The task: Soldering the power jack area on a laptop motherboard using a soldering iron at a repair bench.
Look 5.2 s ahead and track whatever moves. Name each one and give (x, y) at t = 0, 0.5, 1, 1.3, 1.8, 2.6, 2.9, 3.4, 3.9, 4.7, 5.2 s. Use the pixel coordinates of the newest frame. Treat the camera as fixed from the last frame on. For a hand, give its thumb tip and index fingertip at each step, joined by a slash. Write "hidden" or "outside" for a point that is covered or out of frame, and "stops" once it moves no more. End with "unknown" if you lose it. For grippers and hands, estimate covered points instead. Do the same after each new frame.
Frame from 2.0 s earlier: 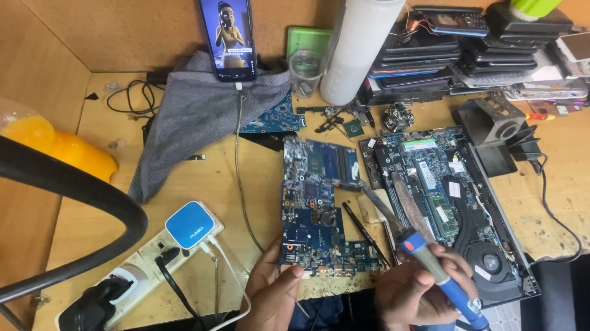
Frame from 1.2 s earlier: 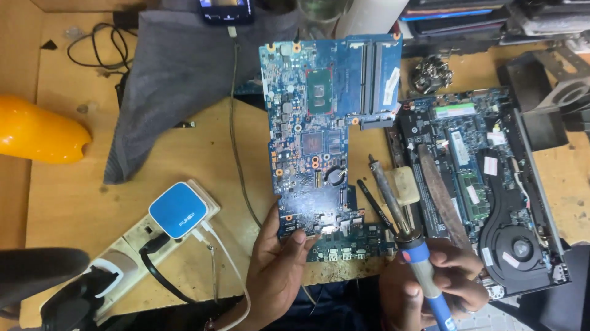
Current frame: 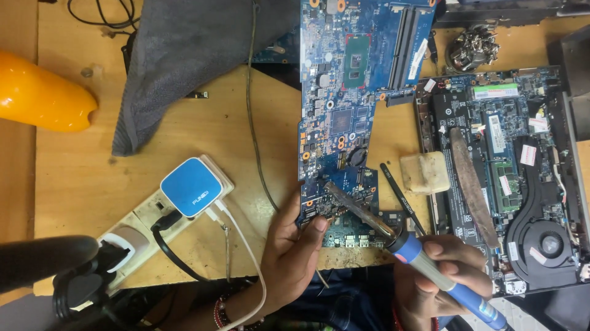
right hand: (430, 277)/(447, 273) (425, 277)/(444, 272) (422, 277)/(441, 274) (423, 275)/(440, 275) (424, 276)/(442, 275) (422, 275)/(439, 275) (422, 276)/(440, 274) (421, 275)/(437, 274) stops

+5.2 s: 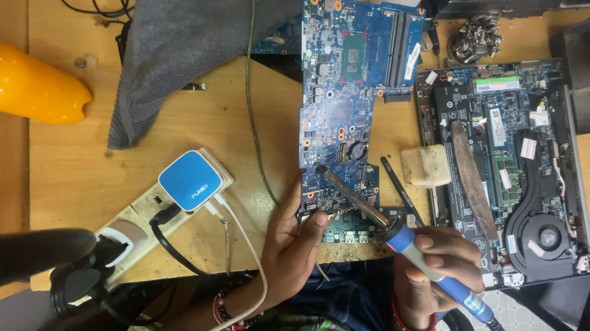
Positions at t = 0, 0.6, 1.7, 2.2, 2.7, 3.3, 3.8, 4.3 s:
blue-handled soldering iron: (404, 241) (404, 240) (437, 233) (412, 241) (407, 240) stops
right hand: (421, 272)/(436, 266) (418, 272)/(435, 266) (445, 260)/(464, 263) (422, 263)/(448, 259) (419, 266)/(444, 257) stops

